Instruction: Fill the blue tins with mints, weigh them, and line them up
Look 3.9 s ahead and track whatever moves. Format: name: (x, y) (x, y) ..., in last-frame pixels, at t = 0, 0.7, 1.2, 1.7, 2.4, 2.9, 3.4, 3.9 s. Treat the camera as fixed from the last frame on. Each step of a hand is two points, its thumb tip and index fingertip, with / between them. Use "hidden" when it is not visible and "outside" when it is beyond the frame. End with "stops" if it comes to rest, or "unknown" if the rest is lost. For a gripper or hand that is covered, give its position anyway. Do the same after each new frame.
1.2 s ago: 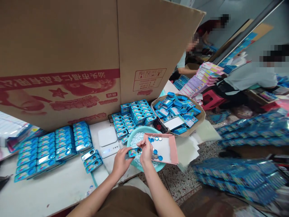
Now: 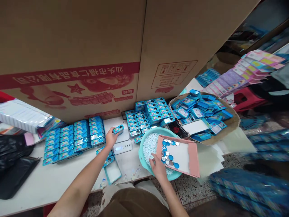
left hand: (119, 132)/(116, 129) (111, 147)/(105, 139) (112, 145)/(109, 140) (112, 147)/(109, 143) (108, 152)/(105, 148) (102, 156)/(101, 153) (95, 163)/(94, 160) (94, 162)/(93, 159)
right hand: (151, 159)/(150, 154) (146, 160)/(145, 158) (149, 161)/(147, 158) (146, 152)/(144, 149) (147, 152)/(145, 151) (139, 143)/(139, 142) (120, 130)/(119, 130) (119, 129)/(119, 129)

